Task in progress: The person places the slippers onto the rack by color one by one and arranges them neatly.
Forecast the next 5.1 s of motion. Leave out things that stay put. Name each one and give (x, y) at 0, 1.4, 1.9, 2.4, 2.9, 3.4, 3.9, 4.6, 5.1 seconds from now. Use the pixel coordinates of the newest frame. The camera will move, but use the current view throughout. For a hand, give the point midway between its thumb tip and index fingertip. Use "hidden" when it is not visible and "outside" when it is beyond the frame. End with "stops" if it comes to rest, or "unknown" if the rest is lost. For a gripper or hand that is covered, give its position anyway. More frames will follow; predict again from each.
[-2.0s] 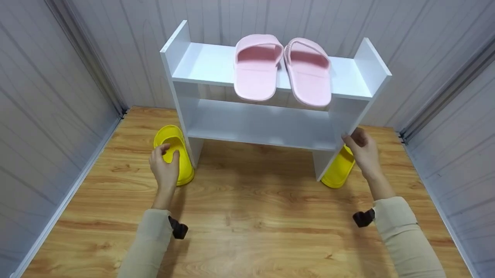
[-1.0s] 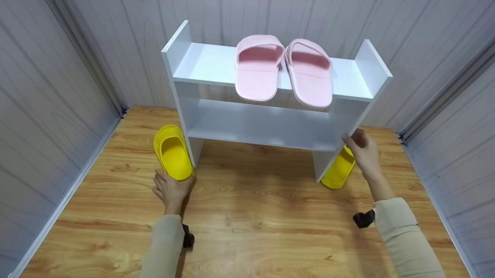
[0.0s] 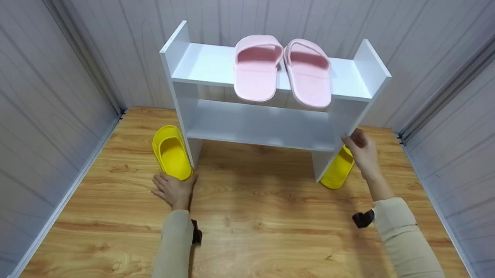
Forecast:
yellow slipper: (172, 152) (160, 149) (146, 149) (142, 146) (134, 144) (136, 153) (152, 166) (187, 157) (211, 148)
left hand: (176, 172) (152, 166) (132, 163) (120, 158) (106, 151) (106, 158) (114, 161) (142, 152) (168, 147)

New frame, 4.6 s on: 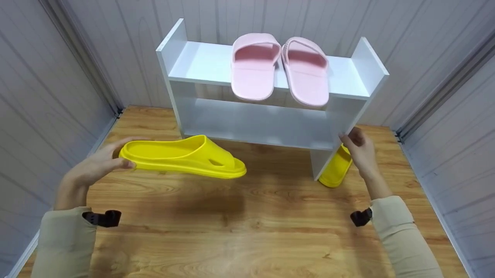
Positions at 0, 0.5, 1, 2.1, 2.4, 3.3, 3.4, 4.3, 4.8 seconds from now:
yellow slipper: (184, 157) (208, 148) (222, 137) (223, 132) (228, 131) (239, 125) stops
left hand: (139, 152) (165, 146) (184, 143) (202, 150) (213, 148) (231, 142) (232, 142) (183, 119) (176, 106)

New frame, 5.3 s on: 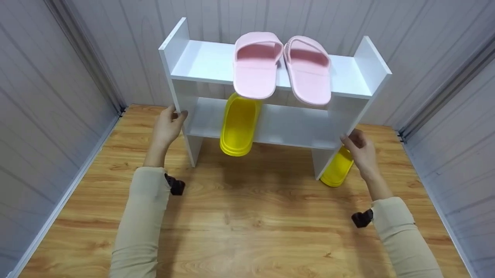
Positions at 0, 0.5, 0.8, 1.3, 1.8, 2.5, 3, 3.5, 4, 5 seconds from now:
yellow slipper: (340, 164) (340, 164) (340, 164) (340, 164) (342, 160) (344, 158) (345, 159) (346, 160) (349, 161) (359, 170)
right hand: (343, 132) (355, 142) (348, 157) (337, 166) (335, 167) (339, 167) (343, 168) (346, 169) (351, 173) (370, 188)

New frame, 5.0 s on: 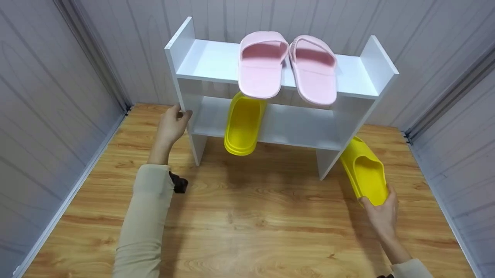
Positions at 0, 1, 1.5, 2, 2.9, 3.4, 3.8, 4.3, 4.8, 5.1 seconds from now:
yellow slipper: (364, 171) (373, 180) (374, 189) (377, 195) (370, 201) (349, 196) (335, 188) (327, 171) (323, 156) (317, 148)
right hand: (375, 189) (392, 198) (394, 206) (400, 214) (396, 221) (376, 215) (363, 208) (352, 192) (342, 178) (334, 169)

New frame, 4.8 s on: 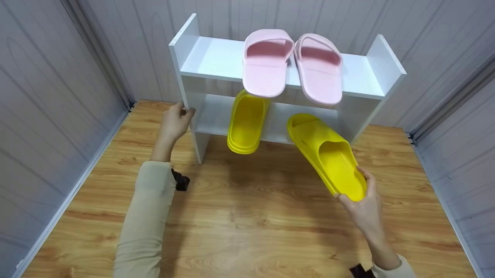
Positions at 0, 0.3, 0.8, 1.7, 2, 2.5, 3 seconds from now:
yellow slipper: (326, 156) (320, 148) (316, 138) (310, 130) (311, 128) (306, 128) (303, 126)
right hand: (346, 179) (337, 170) (329, 159) (318, 148) (316, 145) (309, 145) (304, 143)

